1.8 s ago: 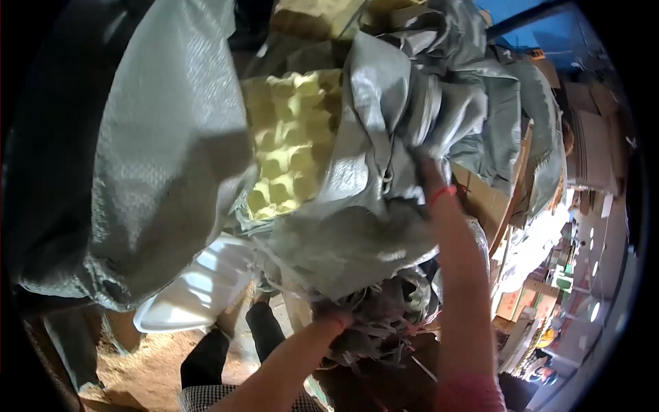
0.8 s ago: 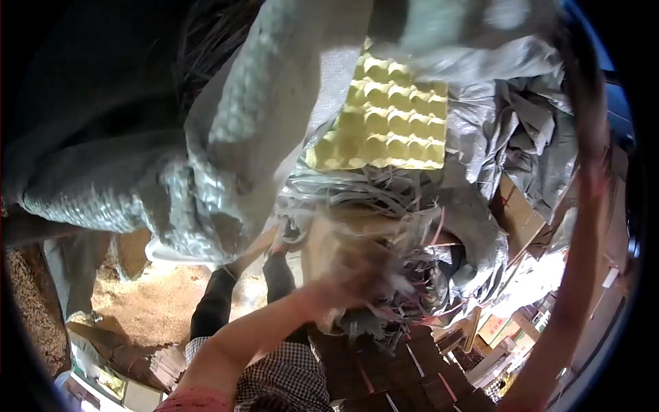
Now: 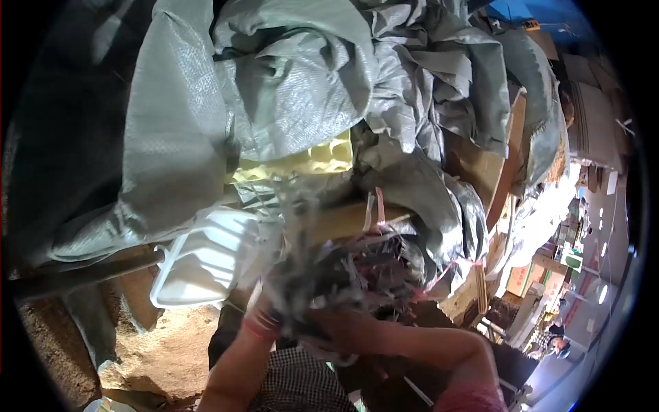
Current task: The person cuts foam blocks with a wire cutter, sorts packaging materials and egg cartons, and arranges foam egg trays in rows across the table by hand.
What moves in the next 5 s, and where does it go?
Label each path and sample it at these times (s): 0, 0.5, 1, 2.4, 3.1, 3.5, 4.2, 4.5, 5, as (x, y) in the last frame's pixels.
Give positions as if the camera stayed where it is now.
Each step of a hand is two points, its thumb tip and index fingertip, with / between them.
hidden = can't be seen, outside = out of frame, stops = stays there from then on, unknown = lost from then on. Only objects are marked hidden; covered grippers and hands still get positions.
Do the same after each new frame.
bundle of plastic strapping: (309, 278) (404, 346) (391, 284) (391, 284) (391, 284) hidden hidden hidden hidden
stack of yellow egg cartons: (299, 160) (299, 160) (313, 190) outside hidden outside outside hidden outside
left hand: (300, 262)/(311, 242) (369, 384)/(384, 364) (266, 190)/(274, 187) outside/(260, 390) unknown
right hand: (302, 340)/(304, 325) (351, 344)/(340, 308) (454, 249)/(458, 242) (320, 302)/(332, 291) outside/(443, 389) outside outside outside outside

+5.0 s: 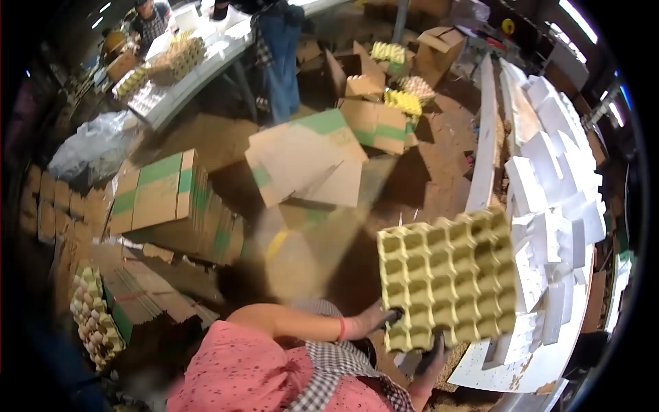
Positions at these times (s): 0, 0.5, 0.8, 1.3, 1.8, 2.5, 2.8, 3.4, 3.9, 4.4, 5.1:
stack of yellow egg cartons: (448, 280) (415, 184) (448, 139) (445, 92) (419, 85) (402, 97) (402, 97) (403, 91) (397, 97) (391, 106) (391, 106)
left hand: (401, 311)/(404, 298) (375, 222)/(377, 223) (411, 156)/(412, 159) (429, 86)/(423, 94) (384, 109)/(380, 104) (397, 94)/(398, 95) (401, 102)/(388, 103) (388, 90)/(392, 85) (377, 93)/(376, 92) (377, 106)/(377, 107) (433, 88)/(433, 90)
right hand: (441, 338)/(441, 328) (491, 256)/(486, 254) (483, 180)/(476, 176) (470, 139)/(467, 138) (439, 95)/(436, 97) (417, 107)/(418, 109) (417, 119)/(411, 123) (418, 113)/(413, 118) (411, 112)/(409, 115) (406, 112)/(403, 121) (454, 97)/(451, 102)

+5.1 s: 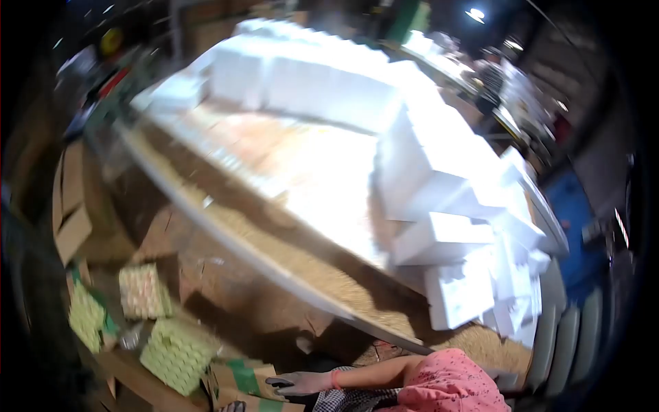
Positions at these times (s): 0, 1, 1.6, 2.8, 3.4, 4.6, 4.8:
white foam egg tray: hidden (538, 262) (538, 262) (534, 262) (555, 276) (556, 260) (546, 270)
white foam egg tray: hidden (532, 236) (532, 236) (536, 232) (540, 247) (547, 244) (536, 256)
left hand: outside/(242, 405) (482, 267)/(501, 239) (513, 332)/(525, 313) (536, 244)/(537, 227) (544, 267)/(544, 255) (541, 267)/(547, 247) (532, 279)/(532, 263)
right hand: (278, 393)/(267, 378) (503, 295)/(506, 292) (518, 348)/(522, 338) (522, 268)/(526, 259) (551, 293)/(552, 285) (548, 276)/(551, 264) (540, 291)/(543, 278)

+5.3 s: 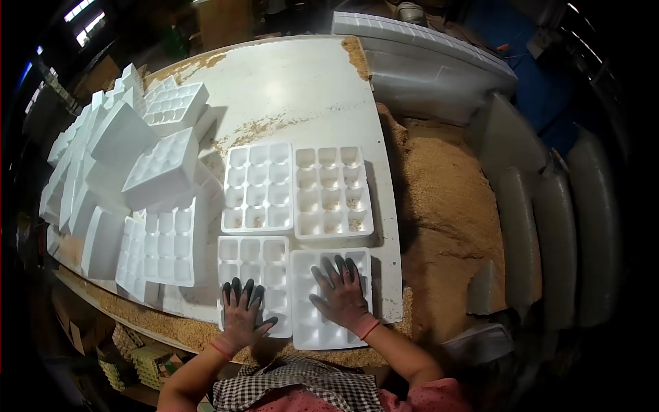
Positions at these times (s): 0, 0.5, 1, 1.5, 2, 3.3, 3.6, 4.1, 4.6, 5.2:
white foam egg tray: (253, 283) (287, 281) (287, 281) (284, 268) stops
white foam egg tray: (332, 297) (360, 290) (360, 290) (362, 271) stops
white foam egg tray: (332, 192) (344, 182) (360, 173) stops
white foam egg tray: (258, 187) (264, 182) (289, 175) (282, 177) stops
white foam egg tray: (171, 242) (171, 242) (171, 242) (171, 242) (159, 248) (360, 65) (346, 88) (340, 105) stops
white foam egg tray: (162, 168) (162, 168) (162, 168) (162, 168) (162, 168) (205, 51) (279, 90) (285, 103) (279, 108) (279, 108)
white foam egg tray: hidden hidden hidden hidden hidden (193, 199) (193, 199) (193, 199) (193, 199) (161, 173)
white foam egg tray: hidden hidden hidden hidden (151, 192) (151, 192) (151, 192) (151, 192) (151, 192) (153, 162)
left hand: (272, 323)/(260, 290) (269, 202)/(253, 175) (300, 206)/(287, 172) (294, 323)/(290, 290) (145, 280)/(119, 247) (224, 63)/(217, 34) (316, 101)/(308, 84) (307, 119)/(291, 101) (211, 200)/(192, 170) (126, 188)/(126, 178)
right hand: (315, 296)/(320, 266) (322, 200)/(333, 171) (340, 181)/(359, 157) (348, 287)/(363, 260) (183, 279)/(167, 252) (377, 106)/(376, 70) (363, 119)/(361, 94) (343, 107)/(356, 97) (228, 184)/(222, 143) (150, 199)/(167, 174)

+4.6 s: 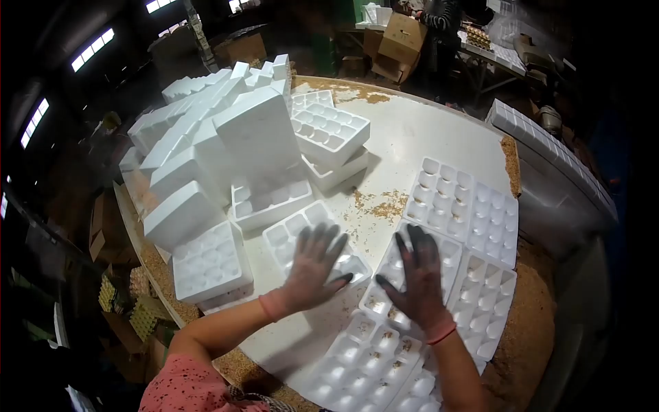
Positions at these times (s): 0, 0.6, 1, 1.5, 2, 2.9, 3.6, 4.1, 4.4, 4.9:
white foam egg tray: (309, 247) (304, 207) (377, 163) (396, 186) (400, 178) stops
white foam egg tray: (270, 201) (282, 175) (227, 164) (251, 157) (301, 233) (342, 239) (342, 239) (369, 251) stops
white foam egg tray: (329, 132) (329, 132) (329, 132) (329, 132) (329, 132) (292, 131) (325, 145) (331, 155) stops
white foam egg tray: (338, 170) (338, 170) (338, 170) (338, 170) (338, 170) (287, 177) (274, 113) (241, 140) (273, 207) (292, 217)
white foam egg tray: (209, 263) (209, 263) (209, 263) (209, 263) (209, 263) (209, 263) (209, 263) (209, 263) (209, 263) (243, 314)
left hand: (348, 279)/(344, 236) (240, 187)/(244, 175) (166, 165)/(181, 159) (191, 186)/(200, 171) (284, 282)/(297, 270) (270, 189)/(270, 170) (247, 117)/(253, 118) (201, 150)/(210, 153) (226, 229)/(231, 226) (189, 242)/(201, 219)
right hand: (381, 279)/(401, 234) (271, 230)/(305, 215) (351, 147)/(365, 155) (337, 171)/(365, 171) (366, 269)/(389, 251) (284, 152)/(283, 139) (305, 166)/(309, 159) (283, 246)/(297, 226) (206, 303)/(210, 284) (227, 365)/(229, 339)

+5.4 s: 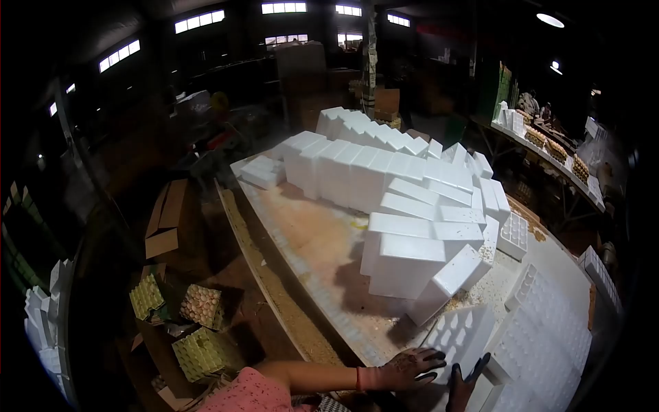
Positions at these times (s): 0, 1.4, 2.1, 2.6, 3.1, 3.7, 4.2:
white foam egg tray: hidden (484, 388) (484, 388) (484, 388) (486, 391) (482, 395) (472, 356)
white foam egg tray: (453, 340) (420, 364) (420, 364) (420, 364) (427, 364) (434, 372) (447, 331)
white foam egg tray: (484, 247) (484, 247) (506, 268) (512, 268) stops
white foam egg tray: (448, 280) (457, 242) (467, 273) (487, 310) stops
left hand: (433, 378)/(448, 351) (479, 277)/(494, 240) (464, 276)/(483, 259) (475, 324)/(496, 322) (404, 390)/(433, 383) (417, 366)/(423, 375) (395, 243)/(402, 205)
right hand: (455, 368)/(485, 354) (493, 281)/(521, 269) (484, 288)/(492, 271) (525, 326)/(535, 312) (458, 392)/(482, 386) (463, 399)/(481, 387) (413, 304)/(441, 286)

